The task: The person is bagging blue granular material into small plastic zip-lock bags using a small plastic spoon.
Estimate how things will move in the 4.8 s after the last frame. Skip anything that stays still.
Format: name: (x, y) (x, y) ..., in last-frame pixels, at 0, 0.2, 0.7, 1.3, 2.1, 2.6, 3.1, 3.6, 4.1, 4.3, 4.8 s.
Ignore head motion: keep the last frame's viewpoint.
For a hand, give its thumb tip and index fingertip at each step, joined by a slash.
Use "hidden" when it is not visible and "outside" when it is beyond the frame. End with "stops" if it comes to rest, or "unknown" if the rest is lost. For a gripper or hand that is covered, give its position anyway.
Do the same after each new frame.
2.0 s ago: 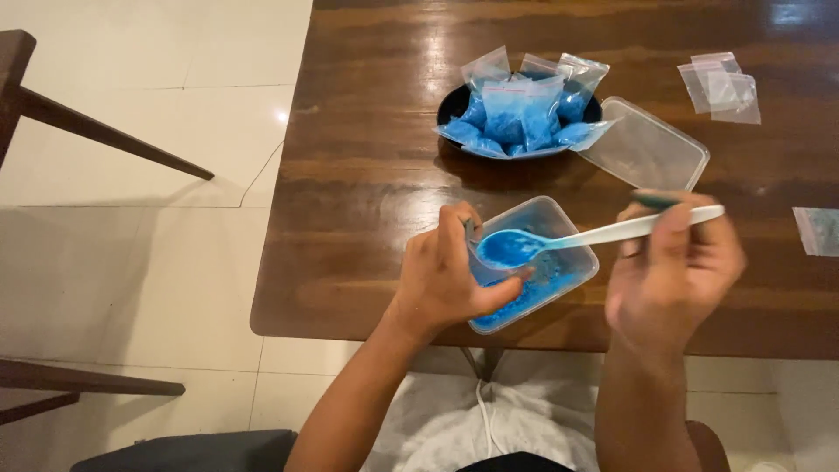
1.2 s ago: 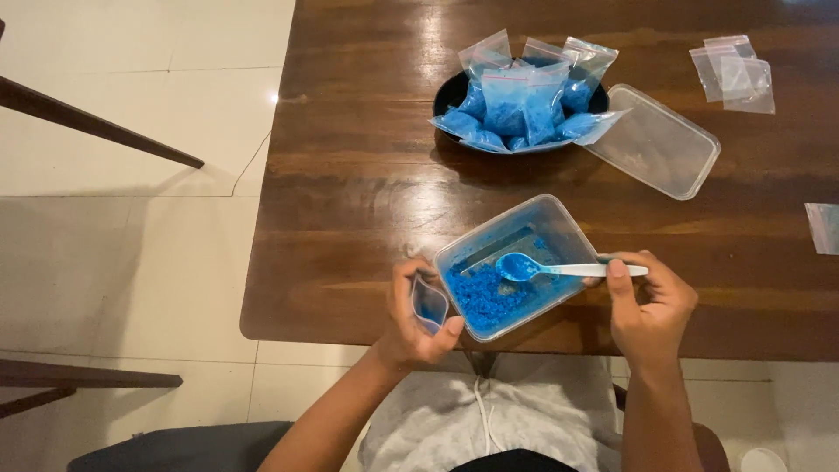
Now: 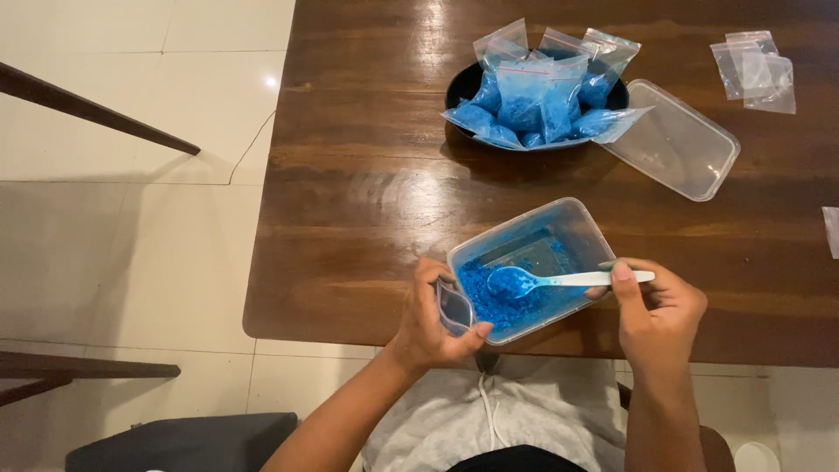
white plastic spoon: (566, 279) (575, 274) (589, 271) (600, 279) (574, 322) (562, 285) (572, 269) (655, 251) (602, 275) (584, 285) (546, 288)
small clear zip-lock bag: (454, 307) (446, 298) (442, 292) (494, 280) (518, 286) (528, 282) (527, 277) (509, 276) (428, 277) (428, 279) (440, 283)
left hand: (488, 327)/(452, 278) (480, 316)/(444, 268) (488, 324)/(439, 251) (534, 309)/(486, 257) (548, 310)/(509, 265) (574, 304)/(513, 258) (581, 307)/(514, 251) (564, 316)/(499, 251) (471, 293)/(430, 262) (465, 298)/(430, 260) (470, 301)/(440, 266)
right hand: (619, 265)/(603, 267) (629, 259)/(611, 262) (663, 261)/(647, 259) (683, 275)/(662, 273) (586, 333)/(569, 313) (574, 273)/(545, 275) (586, 254)/(558, 237) (750, 226)/(743, 216) (642, 266)/(633, 261) (622, 274)/(615, 269) (577, 293)/(575, 283)

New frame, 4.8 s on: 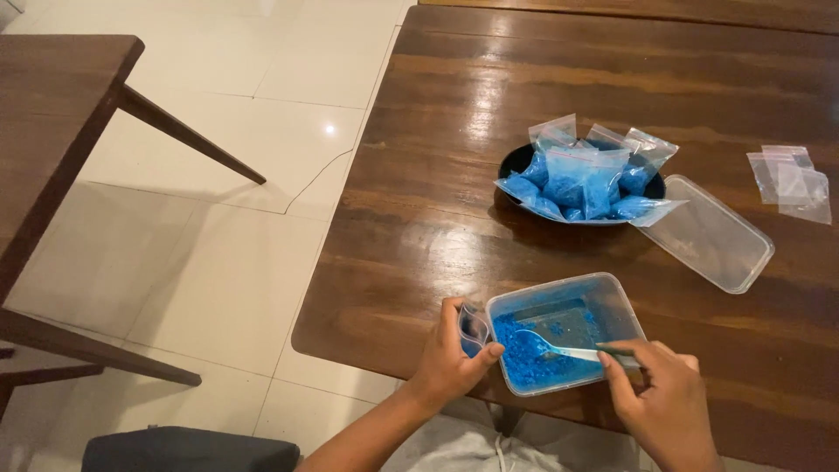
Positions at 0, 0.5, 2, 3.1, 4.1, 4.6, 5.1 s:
white plastic spoon: (572, 351) (563, 334) (605, 350) (637, 330) (637, 356) (626, 344) (629, 351)
small clear zip-lock bag: (473, 328) (490, 311) (543, 324) (484, 312) (477, 355) (484, 365) (484, 364)
left hand: (501, 348)/(474, 313) (525, 341)/(494, 289) (580, 373)/(537, 301) (525, 354)/(480, 304) (504, 394)/(476, 346) (512, 408)/(491, 350) (513, 407)/(489, 352)
right hand: (602, 360)/(601, 351) (582, 346)/(587, 325) (614, 369)/(624, 330) (685, 331)/(680, 322) (691, 389)/(666, 382) (675, 382)/(657, 381) (684, 391)/(662, 385)

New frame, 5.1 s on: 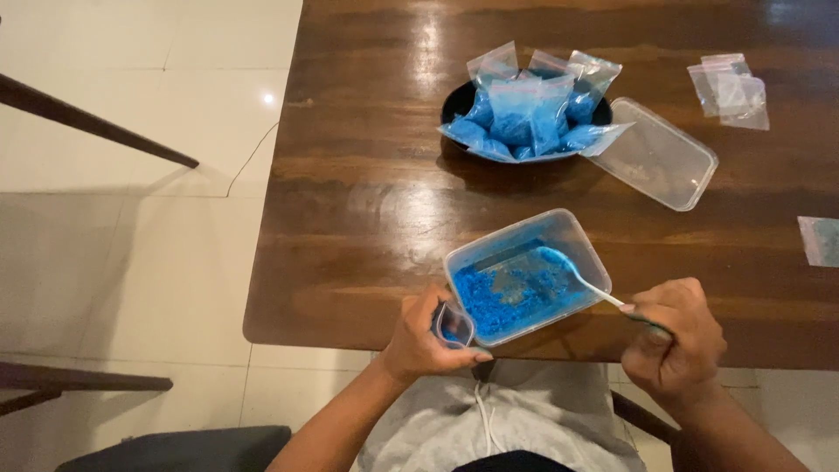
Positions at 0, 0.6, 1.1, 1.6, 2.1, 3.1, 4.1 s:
white plastic spoon: (594, 288) (567, 281) (569, 282) (575, 283) (575, 274) (605, 273) (564, 280)
right hand: (649, 319)/(627, 316) (595, 294)/(593, 322) (600, 292)/(587, 296) (592, 277)/(596, 302) (586, 272)/(586, 271) (641, 276)/(629, 268) (603, 255)/(584, 259)

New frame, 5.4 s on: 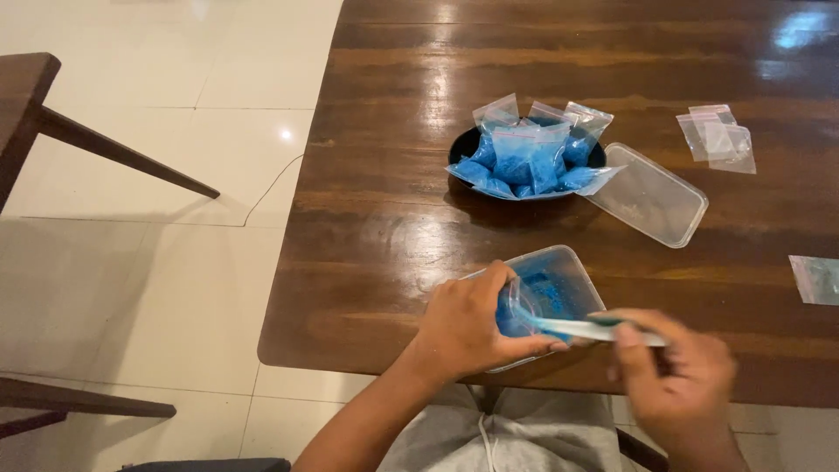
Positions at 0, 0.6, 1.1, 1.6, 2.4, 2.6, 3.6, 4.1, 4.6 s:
white plastic spoon: (578, 329) (566, 324) (577, 333) (559, 335) (556, 319) (532, 346) (567, 333) (648, 269) (567, 309)
small clear zip-lock bag: (518, 309) (515, 336) (519, 340) (488, 359) (480, 377) (491, 376) (507, 375) (478, 318) (446, 338)
left hand: (558, 350)/(509, 290) (546, 394)/(522, 329) (554, 372)/(540, 348) (513, 368)/(532, 368) (477, 379)/(512, 385) (487, 376)/(534, 374) (519, 436)/(560, 394) (522, 353)/(494, 311) (492, 387)/(441, 282)
right hand: (622, 330)/(599, 318) (585, 325)/(574, 301) (609, 321)/(573, 294) (613, 313)/(562, 344) (599, 280)/(549, 301) (554, 324)/(526, 347) (647, 288)/(595, 326) (754, 241)/(720, 252) (598, 318)/(589, 310)

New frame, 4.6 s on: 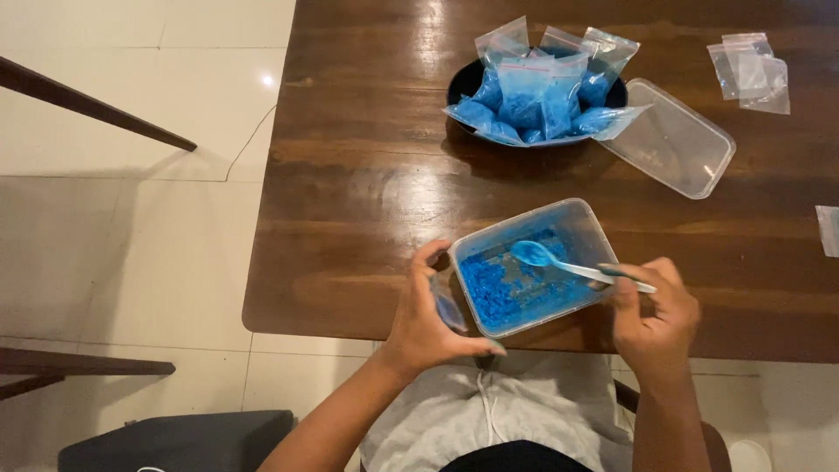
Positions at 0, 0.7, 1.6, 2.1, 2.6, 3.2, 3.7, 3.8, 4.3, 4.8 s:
white plastic spoon: (581, 270) (563, 311) (568, 298) (575, 293) (679, 245) (635, 280) (625, 301) (626, 300) (621, 307) (612, 300)
small clear zip-lock bag: (448, 304) (462, 319) (422, 307) (434, 292) (522, 261) (536, 273) (548, 292) (550, 292) (550, 307) (551, 308)
clear plastic tub of blue granules: (534, 267) (540, 287) (545, 283) stops
left hand: (499, 355)/(443, 243) (508, 343)/(472, 264) (462, 331)/(427, 282) (480, 324)/(433, 284) (573, 303)/(521, 229) (580, 306)/(535, 240) (582, 318)/(550, 268) (582, 326)/(552, 278) (591, 350)/(560, 293) (589, 344)/(556, 290)
right hand: (616, 280)/(605, 271) (606, 306)/(580, 311) (612, 296)/(594, 296) (629, 287)/(594, 298) (781, 237)/(744, 238) (698, 277)/(663, 273) (663, 306)/(635, 289) (664, 303)/(635, 289) (681, 314)/(631, 317) (667, 291)/(623, 303)

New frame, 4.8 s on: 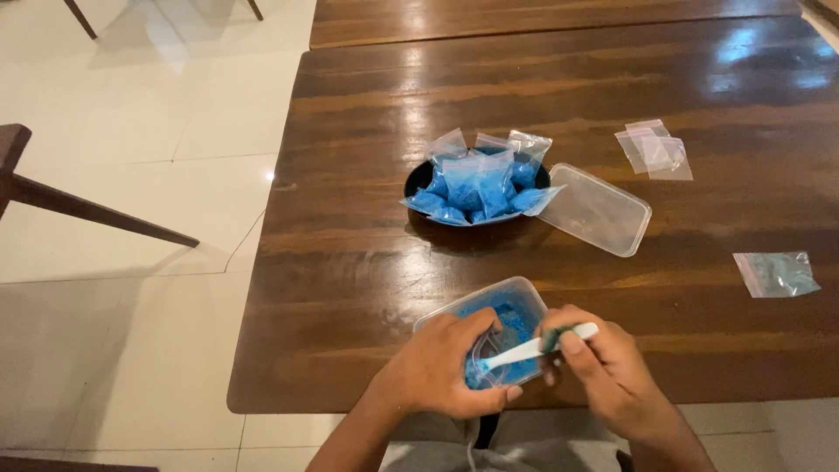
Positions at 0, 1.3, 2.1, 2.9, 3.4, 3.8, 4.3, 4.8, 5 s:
white plastic spoon: (528, 350) (542, 347) (586, 308) (563, 333) (558, 338) (549, 335) (536, 337) (530, 343) (525, 340)
small clear zip-lock bag: (485, 363) (478, 365) (469, 348) (432, 320) (423, 314) (426, 324) (430, 327) (414, 327) (414, 323)
left hand: (515, 392)/(491, 347) (513, 391)/(481, 355) (506, 398)/(481, 331) (476, 357)/(446, 311) (459, 328)/(443, 308) (463, 347)/(438, 322) (465, 352)/(442, 321) (450, 346)/(433, 320) (447, 348)/(431, 314)
right hand: (565, 338)/(540, 353) (601, 336)/(555, 336) (670, 289)/(628, 287) (595, 297)/(578, 299) (580, 308)/(568, 313) (564, 313)/(553, 330) (558, 344)/(557, 339) (555, 355)/(560, 348) (552, 354)/(544, 341)

